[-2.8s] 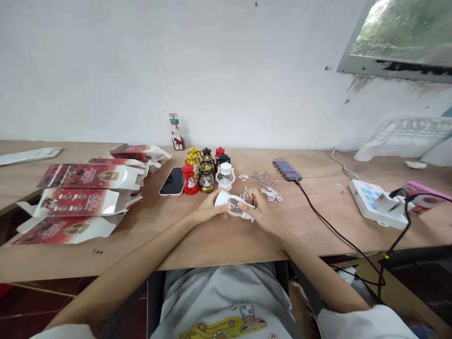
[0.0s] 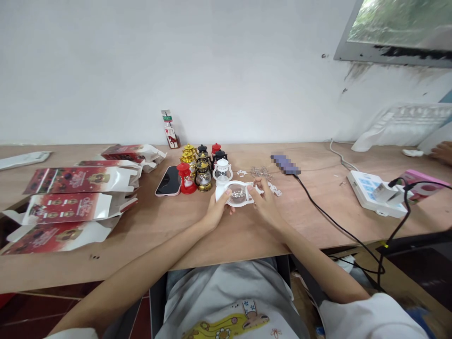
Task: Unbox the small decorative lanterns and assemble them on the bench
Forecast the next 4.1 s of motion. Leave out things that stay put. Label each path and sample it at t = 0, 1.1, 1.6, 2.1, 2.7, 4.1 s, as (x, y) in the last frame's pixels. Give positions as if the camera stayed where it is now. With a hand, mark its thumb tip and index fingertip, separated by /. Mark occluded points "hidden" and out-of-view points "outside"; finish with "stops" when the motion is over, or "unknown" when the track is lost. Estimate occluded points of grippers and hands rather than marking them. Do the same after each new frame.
left hand: (233, 189)/(233, 193) (228, 184)/(232, 190) (228, 186)/(234, 196) (231, 188)/(237, 194) (231, 187)/(236, 196) (221, 182)/(230, 190)
right hand: (248, 187)/(251, 187) (260, 177)/(259, 189) (251, 182)/(259, 190) (254, 183)/(257, 191) (250, 182)/(250, 191) (242, 199)/(241, 179)

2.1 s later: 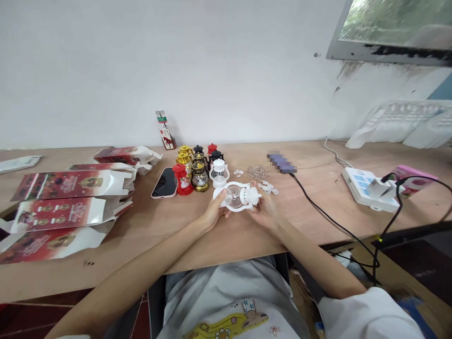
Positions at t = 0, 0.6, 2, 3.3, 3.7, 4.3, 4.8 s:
small white lantern: (237, 197) (236, 197) (226, 191) (233, 197) (215, 179) (212, 190) (220, 193)
left hand: (227, 188)/(234, 194) (227, 187)/(232, 196) (217, 183)/(227, 190) (231, 190)/(228, 192) (207, 172)/(206, 175) (213, 179)/(203, 176) (230, 200)/(224, 182)
right hand: (250, 182)/(253, 190) (247, 181)/(246, 191) (238, 199)/(237, 179) (264, 172)/(258, 181) (250, 166)/(264, 163) unknown

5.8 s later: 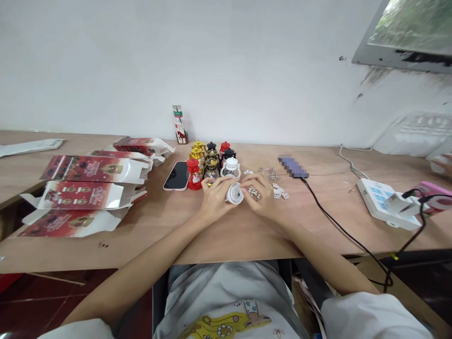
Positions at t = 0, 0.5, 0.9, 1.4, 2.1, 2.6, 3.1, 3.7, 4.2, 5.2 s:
right hand: (244, 188)/(241, 189) (237, 194)/(237, 195) (242, 193)/(239, 195) (242, 194)/(239, 194) (243, 192)/(242, 194) (243, 196)/(240, 197) (236, 193)/(233, 195) (237, 192)/(234, 192) (243, 187)/(240, 186) (255, 174)/(254, 165)

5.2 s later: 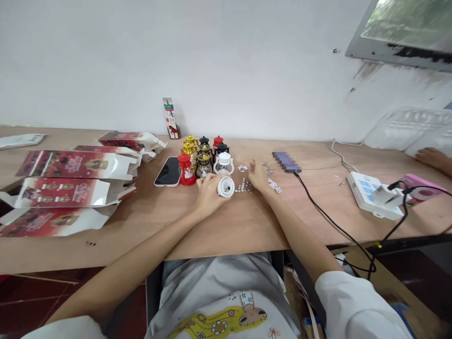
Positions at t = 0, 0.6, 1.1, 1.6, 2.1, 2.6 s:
small white lantern: (225, 186) (221, 186) (222, 190) (219, 184) (217, 179) (206, 179)
left hand: (227, 195)/(230, 180) (227, 192)/(227, 179) (228, 194)/(228, 183) (225, 190)/(225, 177) (221, 186)/(220, 173) (221, 183)/(229, 182)
right hand: (249, 169)/(247, 161) (225, 188)/(226, 189) (223, 192)/(227, 192) (224, 186)/(221, 186) (234, 175)/(236, 179) (223, 188)/(219, 188)

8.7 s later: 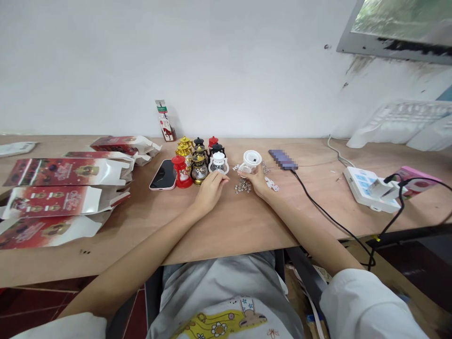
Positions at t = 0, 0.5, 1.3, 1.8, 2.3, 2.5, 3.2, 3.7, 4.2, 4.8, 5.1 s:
small white lantern: (251, 162) (235, 173) (232, 176) (233, 177) (234, 178) (235, 177) (241, 168) (239, 170) (239, 170) (234, 178) (234, 178)
left hand: (226, 180)/(229, 183) (222, 173)/(225, 174) (225, 174)/(228, 175) (230, 179)/(227, 180) (232, 180)/(230, 180) (231, 179)/(229, 179) (230, 193)/(230, 190) (229, 192)/(227, 192) (230, 182)/(231, 181) stops
right hand: (239, 171)/(248, 159) (225, 187)/(231, 168) (224, 187)/(233, 171) (226, 185)/(235, 170) (229, 183)/(237, 169) (229, 183)/(237, 169) (237, 176)/(246, 163) (236, 179)/(243, 165) (233, 177)/(243, 164) (233, 181)/(237, 168) (234, 182)/(236, 169)

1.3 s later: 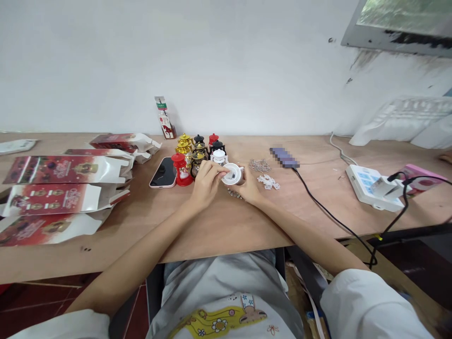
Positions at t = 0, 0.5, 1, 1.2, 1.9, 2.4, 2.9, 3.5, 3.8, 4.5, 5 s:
small white lantern: (232, 174) (234, 175) (235, 176) (235, 175) (241, 166) (239, 168) (239, 168) (234, 176) (234, 176) (234, 176) (242, 165)
left hand: (225, 172)/(228, 173) (231, 177)/(227, 178) (232, 178)/(230, 178) (231, 177)/(229, 177) (231, 191)/(230, 188) (229, 191)/(228, 190) (230, 180)/(231, 179) (231, 178)/(230, 178) (231, 180)/(228, 179) (230, 179)/(229, 178) (228, 184)/(227, 185)
right hand: (224, 185)/(233, 169) (227, 183)/(236, 168) (230, 181)/(237, 167) (230, 181)/(238, 166) (237, 174)/(246, 160) (236, 177)/(244, 163) (233, 175)/(244, 162) (233, 179)/(237, 166) (234, 180)/(237, 167) (231, 180)/(236, 167) (238, 173)/(247, 161)

